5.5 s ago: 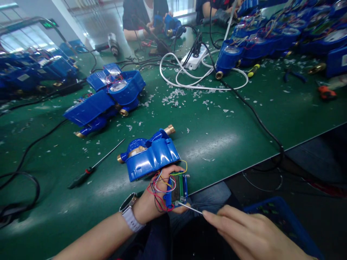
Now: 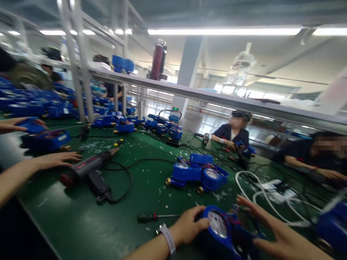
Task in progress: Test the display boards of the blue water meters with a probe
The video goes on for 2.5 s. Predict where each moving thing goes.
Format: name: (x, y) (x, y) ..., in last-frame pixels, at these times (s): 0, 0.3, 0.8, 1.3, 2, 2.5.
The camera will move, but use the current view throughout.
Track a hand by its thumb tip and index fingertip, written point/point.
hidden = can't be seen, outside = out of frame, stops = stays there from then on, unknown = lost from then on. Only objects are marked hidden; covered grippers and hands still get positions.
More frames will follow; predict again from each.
blue water meter: (228, 233) (230, 238) (230, 235) (230, 237) (227, 243) (228, 246)
green display board in blue holder: hidden (256, 222) (251, 233) (250, 245) (246, 231) (246, 233)
left hand: (211, 222)/(212, 212) (210, 220)/(212, 212) (210, 219)/(212, 213) (212, 223)/(211, 212) (224, 258)/(213, 223) (219, 238)/(214, 225)
right hand: (258, 238)/(245, 200) (257, 232)/(245, 191) (262, 254)/(247, 206) outside/(270, 234) (254, 250)/(258, 239) (252, 253)/(254, 249)

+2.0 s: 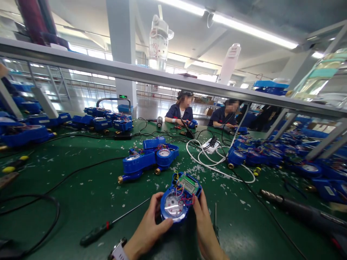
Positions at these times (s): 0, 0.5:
left hand: (173, 217)/(167, 194) (169, 205)/(169, 194)
right hand: (194, 195)/(199, 185) (193, 198)/(198, 192)

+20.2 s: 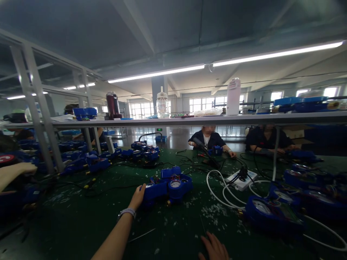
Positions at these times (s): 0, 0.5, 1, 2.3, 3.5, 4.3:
blue water meter: (155, 193) (153, 198) (155, 208) (184, 254) (195, 245) (200, 240)
left hand: (146, 186)/(144, 185) (148, 194)/(145, 197) (148, 199)/(147, 201) (179, 259)/(177, 229) outside/(198, 249) (186, 243)/(183, 221)

